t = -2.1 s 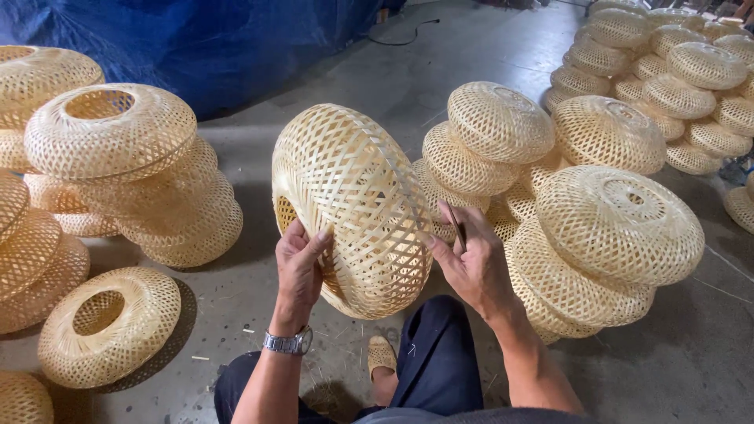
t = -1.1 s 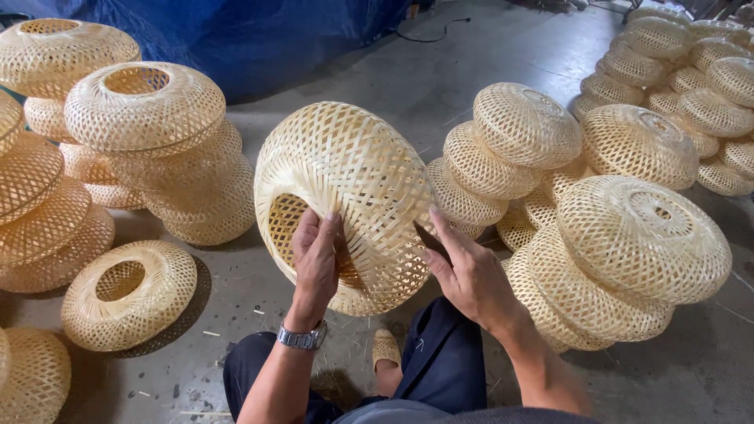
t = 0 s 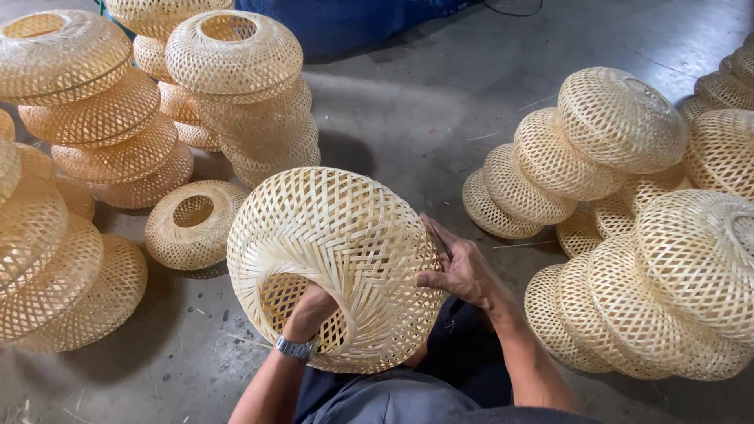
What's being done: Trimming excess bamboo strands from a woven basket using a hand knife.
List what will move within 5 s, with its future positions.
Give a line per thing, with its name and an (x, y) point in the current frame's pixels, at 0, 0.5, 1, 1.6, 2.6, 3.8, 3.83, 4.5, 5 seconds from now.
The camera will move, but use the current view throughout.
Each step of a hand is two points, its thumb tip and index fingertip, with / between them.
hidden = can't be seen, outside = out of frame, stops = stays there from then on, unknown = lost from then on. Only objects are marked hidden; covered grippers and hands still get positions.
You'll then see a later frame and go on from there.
left hand: (358, 278)/(361, 266) (372, 275)/(380, 248) (372, 276)/(377, 244) (372, 276)/(376, 246) (334, 350)/(344, 312) (329, 355)/(342, 321) (328, 355)/(343, 321) (326, 355)/(343, 324) (321, 350)/(338, 323)

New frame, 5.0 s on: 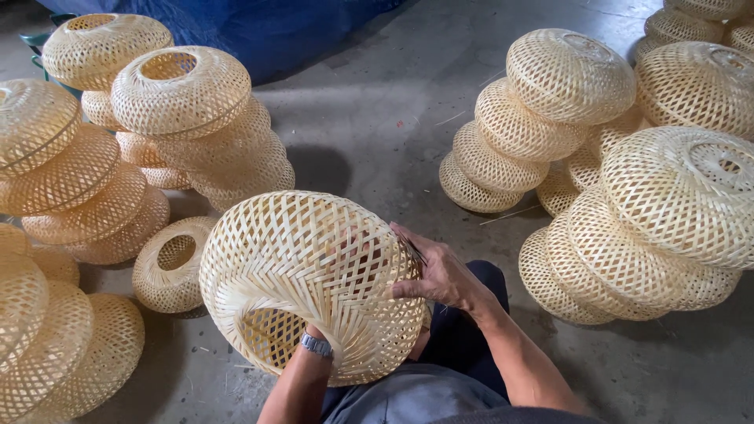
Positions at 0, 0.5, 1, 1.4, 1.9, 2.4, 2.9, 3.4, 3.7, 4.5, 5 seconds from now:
round woven bamboo basket: (312, 286) (314, 284) (319, 283) (321, 284) (325, 283) (327, 284) (326, 285) (342, 274) (338, 255) (303, 246) (301, 255)
wooden-handled knife: (423, 261) (423, 259) (412, 253) (486, 264) (495, 244) (488, 248) (460, 270) (488, 250) (504, 240) (453, 259) (418, 273)
left hand: (314, 374)/(328, 342) (309, 372)/(325, 342) (300, 370)/(318, 343) (284, 383)/(306, 354) (302, 391)/(323, 366) (334, 272)/(351, 258) (312, 281)/(333, 271) (319, 278)/(314, 261) (302, 263)/(303, 241) (291, 246)/(285, 233) (272, 282)/(280, 252)
right hand: (395, 293)/(395, 225) (393, 292)/(394, 224) (407, 267)/(406, 222) (424, 279)/(404, 229) (422, 276)/(385, 240) (422, 273)/(388, 257) (421, 275)/(399, 250) (426, 250)/(418, 223) (481, 194)/(478, 166) (424, 250)/(418, 216) (374, 297)/(387, 219)

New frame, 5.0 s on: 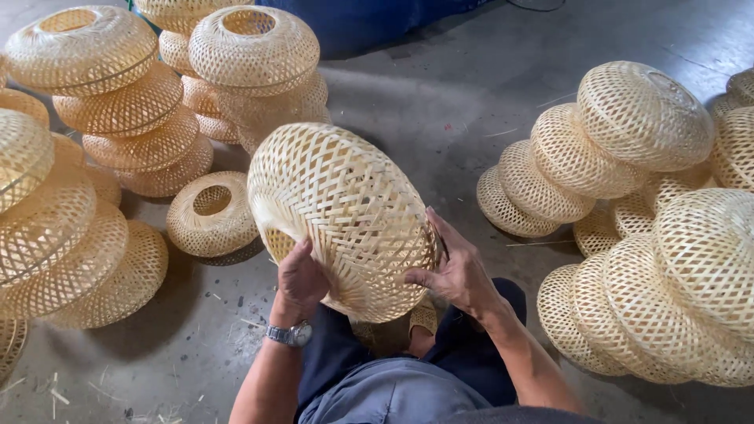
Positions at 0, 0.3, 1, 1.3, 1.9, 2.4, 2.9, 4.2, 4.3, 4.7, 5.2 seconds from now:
round woven bamboo basket: (343, 221) (347, 240) (353, 246) (343, 209) (334, 214) (339, 221) (347, 228) (334, 222) (334, 221) (330, 205) (338, 203)
wooden-handled knife: (454, 266) (461, 283) (465, 289) (466, 305) (434, 283) (452, 258) (434, 262) (454, 254) (455, 255) (469, 270) (454, 284)
left hand: (308, 240)/(320, 215) (320, 240)/(335, 220) (297, 221)/(312, 208) (308, 205)/(319, 197) (333, 219)/(328, 202) (336, 230)/(332, 217) (345, 240)/(342, 219) (349, 217)/(346, 208) (349, 217)/(344, 212) (332, 212)/(341, 203) (340, 217)/(339, 203)
right hand: (407, 277)/(433, 208) (409, 275)/(428, 211) (420, 284)/(427, 225) (438, 278)/(445, 244) (380, 259)/(407, 219) (415, 249)/(428, 212) (399, 277)/(400, 242) (414, 270)/(406, 241) (414, 271)/(406, 242) (418, 256)/(412, 230) (413, 263)/(426, 225)

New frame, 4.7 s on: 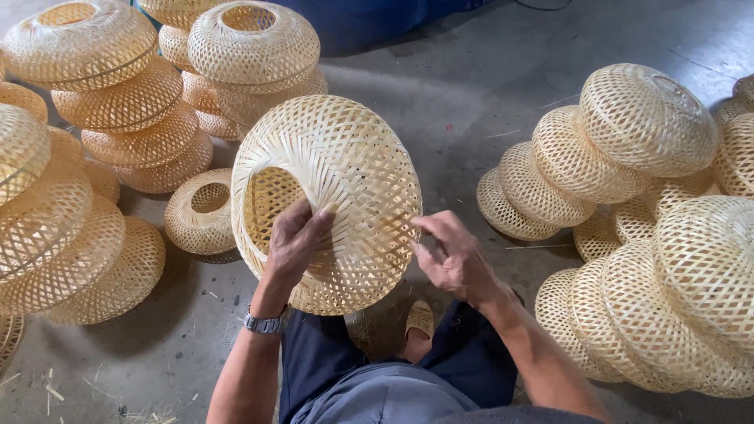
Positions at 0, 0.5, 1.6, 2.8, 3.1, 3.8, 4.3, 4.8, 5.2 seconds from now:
round woven bamboo basket: (326, 204) (335, 201) (293, 194) (340, 211) (345, 208) (347, 212) (338, 199) (335, 198) (327, 195)
wooden-handled knife: (464, 270) (449, 284) (406, 249) (457, 288) (460, 268) (436, 255) (450, 269) (441, 304) (450, 271)
left hand: (329, 211)/(338, 201) (336, 216)/(336, 202) (360, 238)/(349, 219) (330, 205)/(327, 187) (329, 204)/(329, 193) (331, 212)/(330, 199) (332, 226)/(329, 202) (328, 209)/(324, 195) (332, 213)/(325, 198)
right hand: (414, 256)/(408, 229) (409, 262)/(423, 225) (387, 248)/(401, 199) (455, 228)/(437, 227) (433, 235)/(434, 228) (397, 247)/(408, 232) (410, 258)/(418, 243) (426, 256)/(420, 250) (420, 253)/(425, 231)

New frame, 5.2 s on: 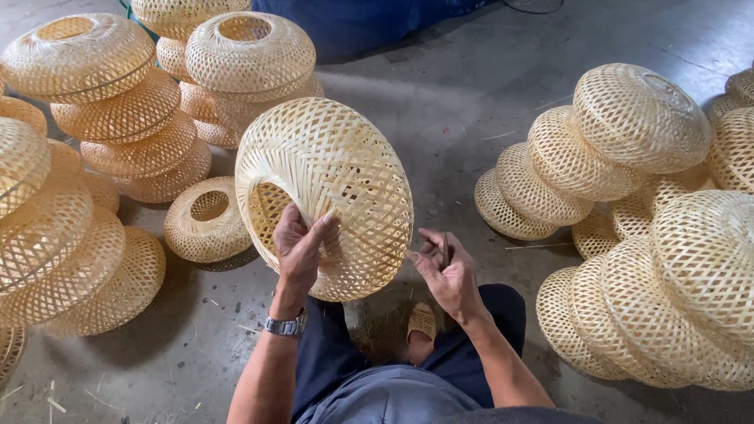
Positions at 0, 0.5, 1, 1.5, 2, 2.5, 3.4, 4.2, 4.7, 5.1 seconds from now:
round woven bamboo basket: (324, 198) (330, 197) (339, 196) (336, 177) (351, 179) (354, 196) (352, 184) (347, 187) stops
wooden-handled knife: (448, 271) (425, 249) (445, 300) (435, 310) (435, 311) (431, 314) (435, 306) (461, 244) (457, 251) (441, 256)
left hand: (329, 216)/(322, 201) (342, 227)/(334, 207) (303, 199)/(310, 185) (332, 210)/(326, 192) (342, 202)/(339, 185) (342, 201)/(335, 185) (337, 200)/(330, 186) (360, 232)/(350, 207) (361, 233)/(353, 207) (365, 234)/(356, 206)
right hand: (417, 253)/(422, 231) (386, 245)/(401, 228) (440, 240)/(434, 250) (433, 252)/(417, 254) (429, 261)/(417, 265) (428, 262)/(422, 275) (432, 259)/(420, 271) (421, 222)/(430, 200) (415, 232)/(420, 213) (406, 241)/(409, 219)

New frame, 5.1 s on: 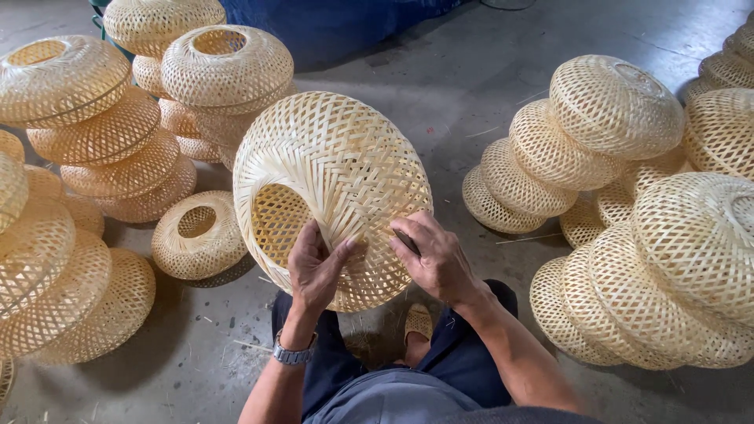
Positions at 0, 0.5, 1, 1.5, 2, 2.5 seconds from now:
round woven bamboo basket: (332, 200) (323, 185) (349, 146) (363, 182) (368, 174) (385, 179)
wooden-handled knife: (428, 259) (434, 280) (451, 301) (429, 319) (422, 316) (419, 313)
left hand: (351, 242)/(340, 214) (344, 250)/(329, 219) (337, 193)/(319, 164) (350, 191)/(349, 178) (372, 212)/(369, 201) (398, 242)/(394, 221)
right hand: (392, 246)/(393, 224) (391, 259)/(393, 243) (449, 249)/(437, 255) (434, 258)/(419, 274) (427, 263)/(408, 266) (431, 261)/(416, 277)

